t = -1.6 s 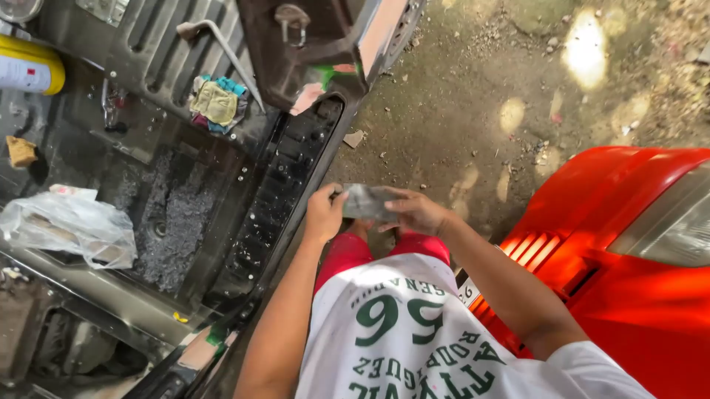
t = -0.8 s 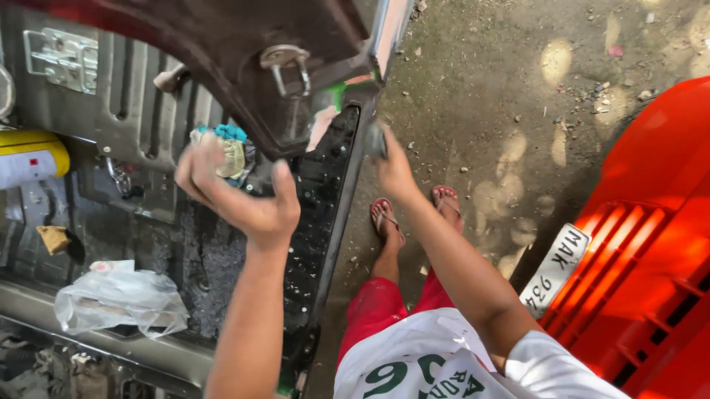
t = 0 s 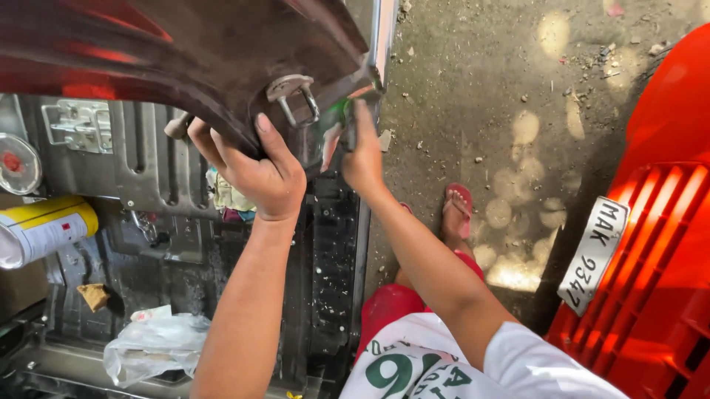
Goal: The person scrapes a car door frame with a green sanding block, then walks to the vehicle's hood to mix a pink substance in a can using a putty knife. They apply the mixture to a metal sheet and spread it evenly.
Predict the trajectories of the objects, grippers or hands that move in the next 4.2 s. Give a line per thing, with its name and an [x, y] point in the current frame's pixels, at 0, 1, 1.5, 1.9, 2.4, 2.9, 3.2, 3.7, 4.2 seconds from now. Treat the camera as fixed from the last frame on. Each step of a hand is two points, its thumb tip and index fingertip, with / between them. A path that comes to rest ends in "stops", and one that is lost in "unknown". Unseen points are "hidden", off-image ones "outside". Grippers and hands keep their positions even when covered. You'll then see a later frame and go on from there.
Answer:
folded gray sandpaper: [349, 127] [334, 129] [333, 128] [354, 133] [362, 120] [354, 104] [379, 109] [364, 118] [372, 114]
left hand: [258, 113]/[226, 98] [255, 120]/[207, 103] [257, 120]/[206, 107] [253, 122]/[205, 105] [258, 125]/[210, 111] [254, 129]/[212, 114] [257, 129]/[215, 114] stops
right hand: [352, 169]/[347, 116] [328, 163]/[325, 118] [329, 160]/[328, 117] [364, 153]/[356, 116] [366, 138]/[373, 102] [349, 121]/[360, 89] [385, 123]/[388, 99] [367, 120]/[380, 86] [379, 114]/[380, 80]

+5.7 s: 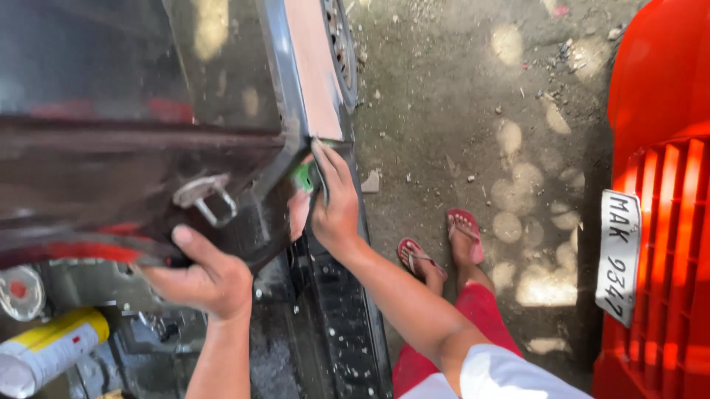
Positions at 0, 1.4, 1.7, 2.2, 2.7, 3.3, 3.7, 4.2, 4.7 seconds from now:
folded gray sandpaper: [318, 175] [348, 177] [312, 202] [335, 196] [308, 220] [309, 235] [298, 209] [326, 194] [310, 185]
left hand: [179, 232]/[138, 233] [178, 227]/[132, 224] [179, 224]/[123, 224] [178, 220]/[127, 220] [177, 218]/[125, 221] [174, 230]/[130, 224] stops
right hand: [331, 186]/[314, 147] [355, 191]/[347, 162] [326, 219]/[300, 186] [343, 214]/[333, 181] [302, 230]/[311, 198] [321, 250]/[317, 216] [319, 252]/[292, 223] [338, 221]/[328, 177] [316, 198]/[301, 170]

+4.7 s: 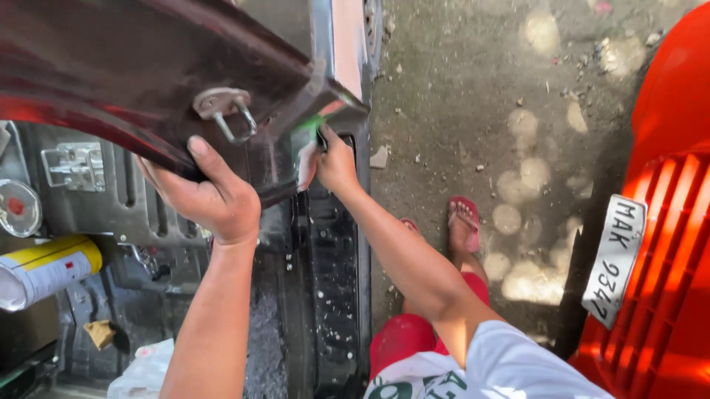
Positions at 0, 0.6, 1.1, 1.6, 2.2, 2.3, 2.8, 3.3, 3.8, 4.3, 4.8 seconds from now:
folded gray sandpaper: [322, 140] [316, 128] [334, 150] [308, 125] [308, 160] [308, 166] [323, 138] [314, 134] [340, 108] [304, 131] [343, 112]
left hand: [191, 145]/[145, 130] [196, 140]/[169, 136] [166, 133]/[155, 117] [184, 133]/[169, 124] [176, 138]/[149, 121] [183, 130]/[149, 119] [188, 131]/[166, 118] [172, 129]/[141, 107] [172, 140]/[146, 117] [183, 129]/[154, 115] [194, 141]/[123, 124]
right hand: [326, 154]/[315, 124] [323, 146]/[307, 119] [342, 167]/[342, 132] [305, 139]/[313, 112] [302, 124]/[296, 114] [315, 182]/[293, 152] [322, 162]/[328, 113] [306, 148]/[309, 116] [334, 129]/[340, 99] [296, 146]/[298, 109] [336, 121]/[342, 98]

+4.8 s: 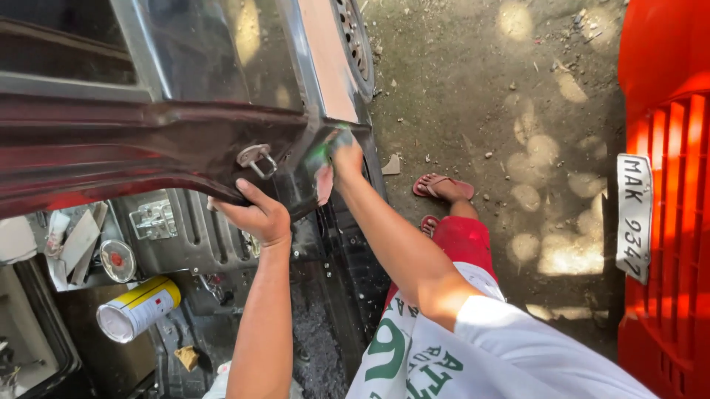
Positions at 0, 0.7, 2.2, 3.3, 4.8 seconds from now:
folded gray sandpaper: [341, 140] [339, 134] [317, 156] [337, 143] [406, 183]
left hand: [241, 184]/[201, 183] [243, 186]/[203, 191] [243, 193]/[206, 198] [245, 194]/[204, 198] [225, 191]/[203, 186]
right hand: [336, 148]/[338, 129] [321, 143]/[327, 128] [310, 174]/[325, 139] [329, 140]/[339, 111] [413, 180]/[405, 180]

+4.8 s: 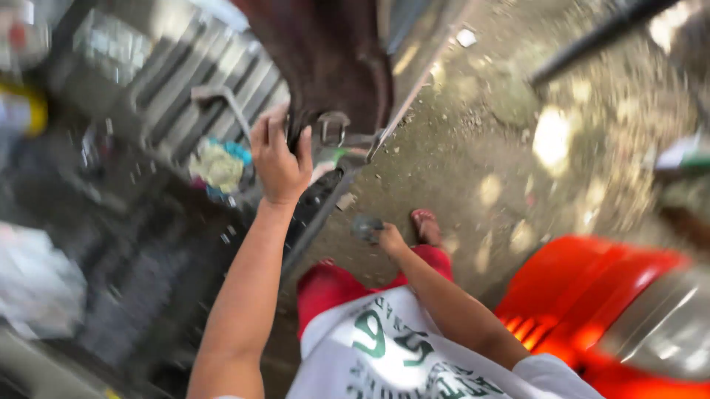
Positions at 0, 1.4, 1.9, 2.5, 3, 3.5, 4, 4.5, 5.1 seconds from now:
folded gray sandpaper: [367, 228] [426, 195] [373, 141] [375, 140] [380, 131] [377, 135] [368, 133] [367, 154] [367, 128]
left hand: [309, 129]/[290, 105] [432, 195]/[425, 190] [364, 168]/[348, 161] [368, 161]/[346, 161] [375, 154]/[353, 154] [373, 159]/[352, 155] [361, 158]/[341, 158] [375, 180]/[348, 175] [359, 156]/[340, 157]
right hand: [374, 231]/[367, 225] [430, 193]/[428, 187] [497, 166]/[492, 168] [483, 193]/[481, 192] [481, 195]/[482, 192] [478, 195]/[478, 193] [481, 195]/[479, 193] [492, 197]/[489, 195] [487, 204]/[486, 201]

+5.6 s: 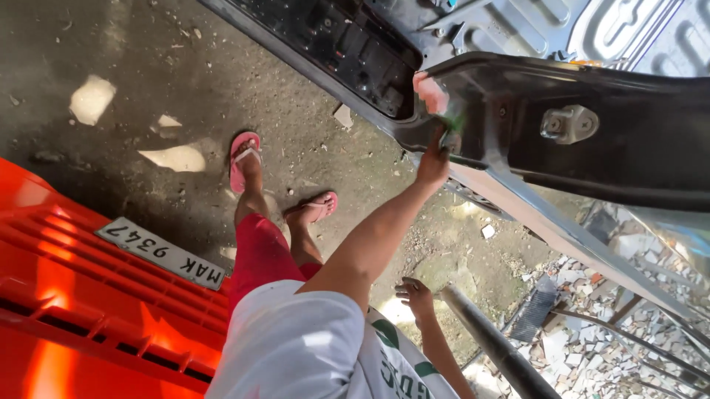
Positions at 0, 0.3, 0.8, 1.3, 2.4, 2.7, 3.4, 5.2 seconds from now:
folded gray sandpaper: [448, 140] [421, 124] [400, 134] [455, 141] [410, 1] hidden hidden hidden
left hand: [450, 150]/[445, 124] [423, 136]/[426, 139] [409, 144]/[413, 143] [461, 141]/[465, 115] [16, 108]/[22, 123] outside outside unknown
right hand: [406, 280]/[403, 277] [403, 293]/[400, 287] [402, 285]/[397, 283] [408, 287]/[403, 284] [416, 57]/[421, 46] [350, 60]/[356, 75] outside outside

